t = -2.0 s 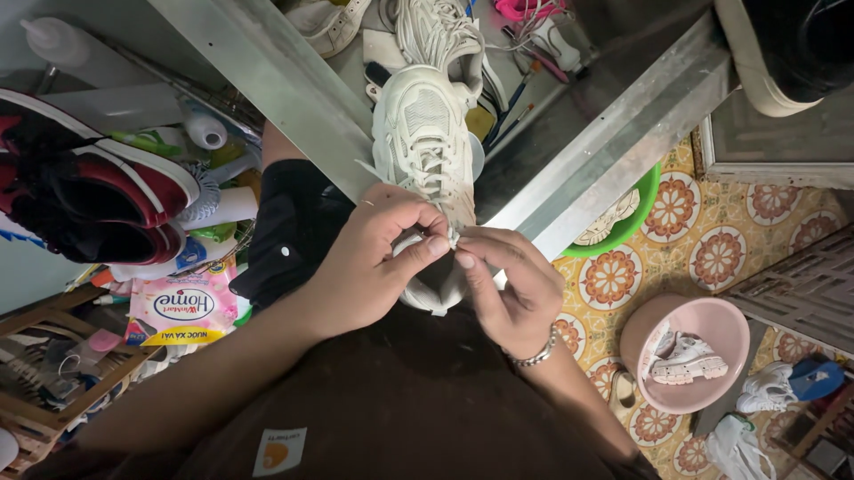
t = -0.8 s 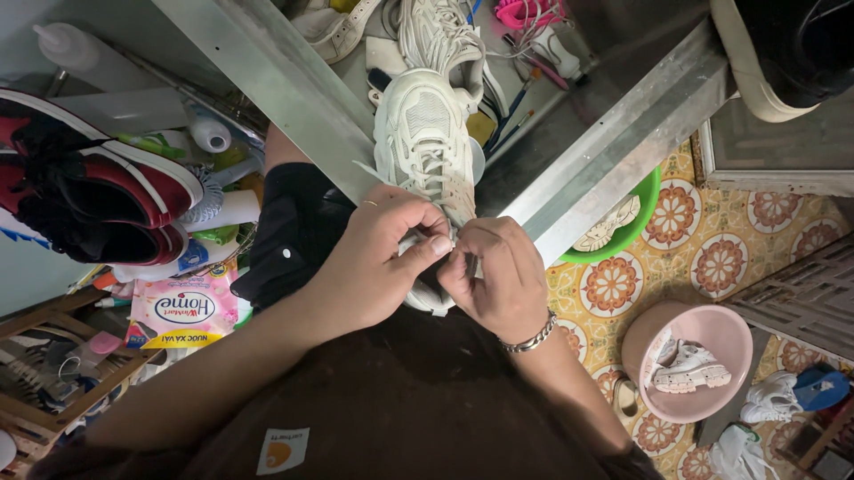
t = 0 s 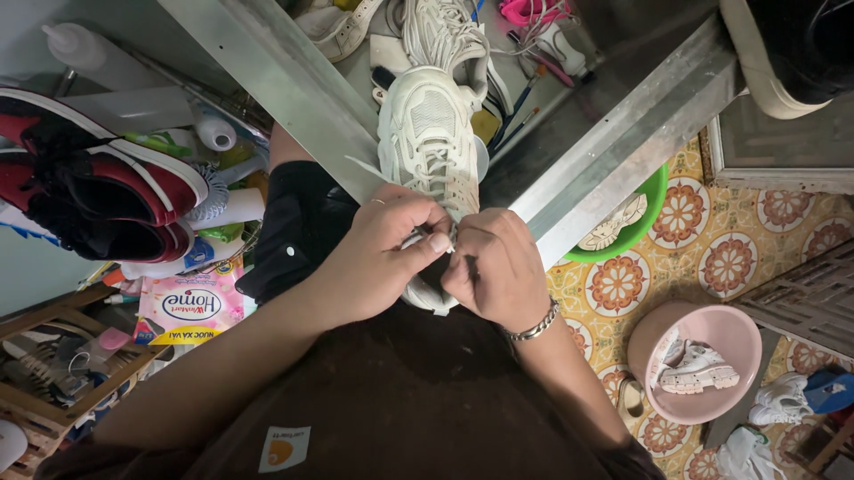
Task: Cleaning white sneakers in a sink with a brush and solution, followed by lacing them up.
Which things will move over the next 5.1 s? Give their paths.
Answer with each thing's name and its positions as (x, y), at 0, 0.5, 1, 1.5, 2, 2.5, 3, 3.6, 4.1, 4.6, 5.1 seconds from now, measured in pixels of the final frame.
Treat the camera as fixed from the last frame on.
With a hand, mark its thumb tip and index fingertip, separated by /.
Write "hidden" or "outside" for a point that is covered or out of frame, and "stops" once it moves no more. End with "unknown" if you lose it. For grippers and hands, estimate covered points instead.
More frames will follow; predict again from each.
left hand: (445, 242)/(441, 238) (446, 242)/(442, 237) (445, 237)/(438, 229) (443, 240)/(438, 235) (444, 238)/(439, 232) (446, 235)/(443, 231) (446, 241)/(443, 235) (442, 242)/(438, 233) (441, 253)/(441, 244) (444, 267)/(445, 251) (447, 251)/(442, 241)
right hand: (448, 247)/(462, 243) (459, 249)/(471, 239) (454, 239)/(465, 236) (450, 252)/(461, 235) (455, 250)/(465, 237) (453, 247)/(466, 233) (455, 251)/(462, 240) (453, 255)/(460, 249) (453, 263)/(454, 253) (451, 279)/(452, 277) (452, 261)/(467, 253)

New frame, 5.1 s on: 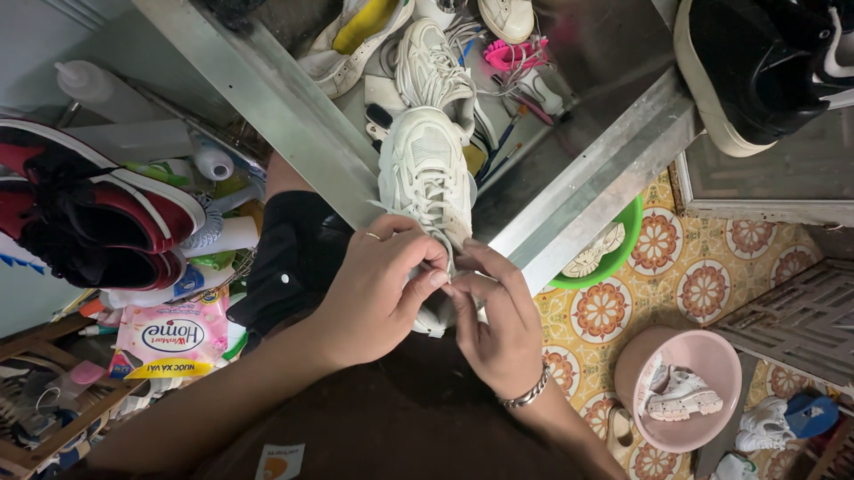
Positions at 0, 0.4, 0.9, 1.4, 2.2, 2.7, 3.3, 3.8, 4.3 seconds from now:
white shoelace: (432, 220) (431, 215) (444, 258) (454, 287) (442, 258) (426, 263) (440, 249) (437, 249) (435, 240)
left hand: (444, 275)/(439, 266) (434, 287)/(440, 272) (431, 276)/(428, 267) (435, 294)/(433, 288) (445, 305)/(442, 280) (411, 249)/(420, 262) (438, 276)/(433, 262) (429, 270)/(427, 262) (427, 286)/(428, 275)
right hand: (448, 285)/(462, 277) (441, 300)/(444, 290) (478, 307)/(489, 305) (652, 438)/(633, 410) (453, 291)/(459, 276) (427, 294)/(439, 273) (457, 283)/(455, 273) stops

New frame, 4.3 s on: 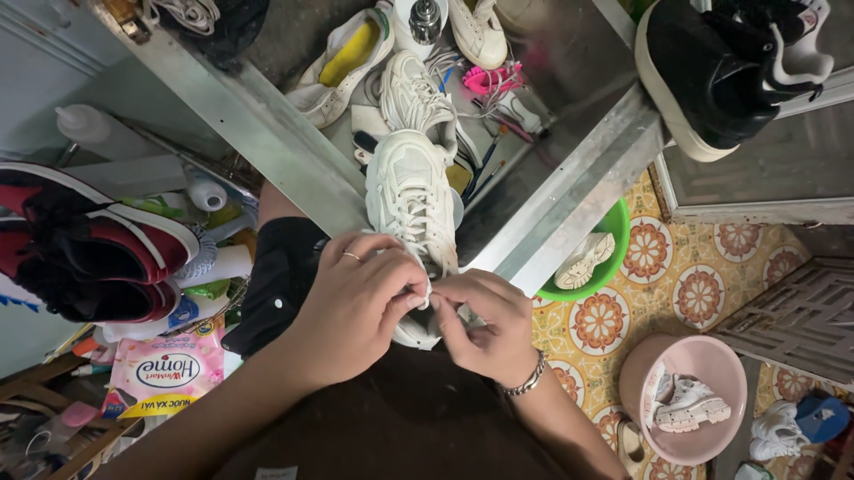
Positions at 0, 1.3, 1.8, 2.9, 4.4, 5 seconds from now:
white chunky sneaker: (412, 224) (424, 232) (421, 233) (435, 254) (557, 317) (537, 317)
white shoelace: (420, 253) (430, 261) (431, 269) (448, 294) (575, 313) (542, 333)
left hand: (416, 298)/(415, 286) (428, 315)/(423, 305) (425, 320)/(419, 312) (390, 299)/(398, 300) (557, 362)/(576, 332) (485, 378)/(446, 358)
right hand: (439, 294)/(438, 289) (449, 289)/(448, 292) (450, 285)/(445, 289) (620, 337)/(614, 335) (570, 356)/(584, 342) (567, 355)/(606, 329)

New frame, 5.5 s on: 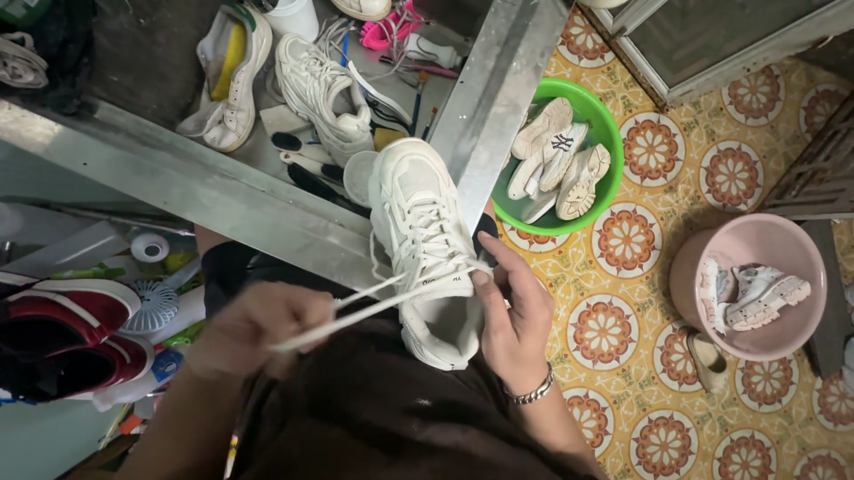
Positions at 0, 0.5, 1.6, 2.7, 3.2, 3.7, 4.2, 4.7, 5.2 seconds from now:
white chunky sneaker: (426, 251) (427, 255) (423, 263) (421, 259) (411, 262) (422, 266) (422, 263) (440, 267) (443, 266)
white shoelace: (407, 283) (397, 272) (437, 291) (407, 256) (386, 282) (414, 257) (433, 244) (461, 267) (460, 263)
left hand: (301, 368)/(301, 366) (242, 269)/(247, 300) (385, 285)/(411, 251) (352, 267)/(358, 284) (261, 393)/(334, 357) (205, 275)/(200, 259) (409, 263)/(428, 199) (420, 296)/(444, 249) (417, 288)/(442, 248)
right hand: (477, 277)/(485, 241) (482, 277)/(472, 249) (486, 316)/(539, 316) (466, 262)/(479, 253) (464, 263)/(476, 250) (469, 283)/(445, 259) (456, 266)/(452, 246) (541, 273)/(519, 292) (563, 248)/(527, 270)

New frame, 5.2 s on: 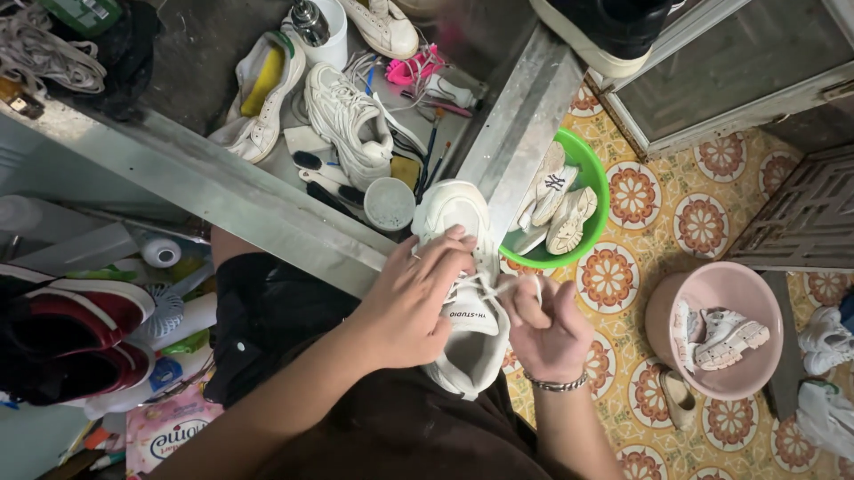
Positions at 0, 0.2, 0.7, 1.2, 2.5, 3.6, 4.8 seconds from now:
white chunky sneaker: (464, 288) (461, 283) (465, 286) (457, 279) (448, 290) (450, 286) (428, 295)
white shoelace: (484, 285) (508, 265) (554, 300) (470, 264) (357, 290) (446, 254) (362, 326)
left hand: (438, 308)/(465, 270) (437, 303)/(464, 263) (440, 304)/(471, 273) (440, 304)/(449, 280) (176, 287)/(167, 273) (424, 293)/(440, 267) outside/(228, 423)
right hand: (582, 276)/(548, 295) (576, 277)/(569, 221) (742, 316)/(690, 350) (468, 305)/(498, 263) (480, 304)/(455, 278) (542, 304)/(556, 295) (476, 285)/(455, 258)

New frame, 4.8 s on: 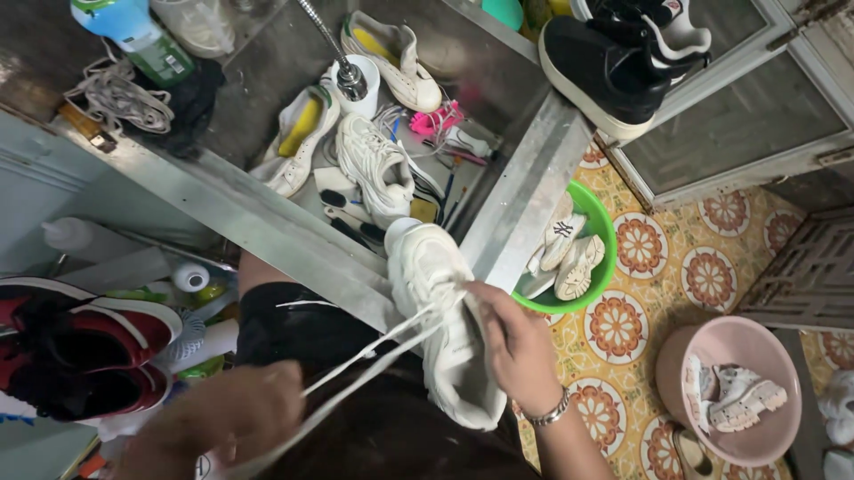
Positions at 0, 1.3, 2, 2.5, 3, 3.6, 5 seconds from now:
white chunky sneaker: (444, 320) (457, 310) (537, 347) (630, 294) (442, 120) (439, 157) (439, 157)
white shoelace: (391, 340) (499, 277) (279, 274) (212, 332) (274, 360) (256, 287) hidden
left hand: (203, 470)/(265, 423) (433, 307)/(438, 247) (112, 232)/(117, 222) (175, 325)/(173, 319) (264, 324)/(244, 355) (38, 226)/(49, 235) (308, 205)/(302, 201)
right hand: (491, 312)/(472, 285) (625, 312)/(630, 324) (597, 402)/(583, 330) (667, 350)/(657, 334) (451, 113)/(468, 96) (453, 295)/(449, 308) (406, 239)/(400, 232)

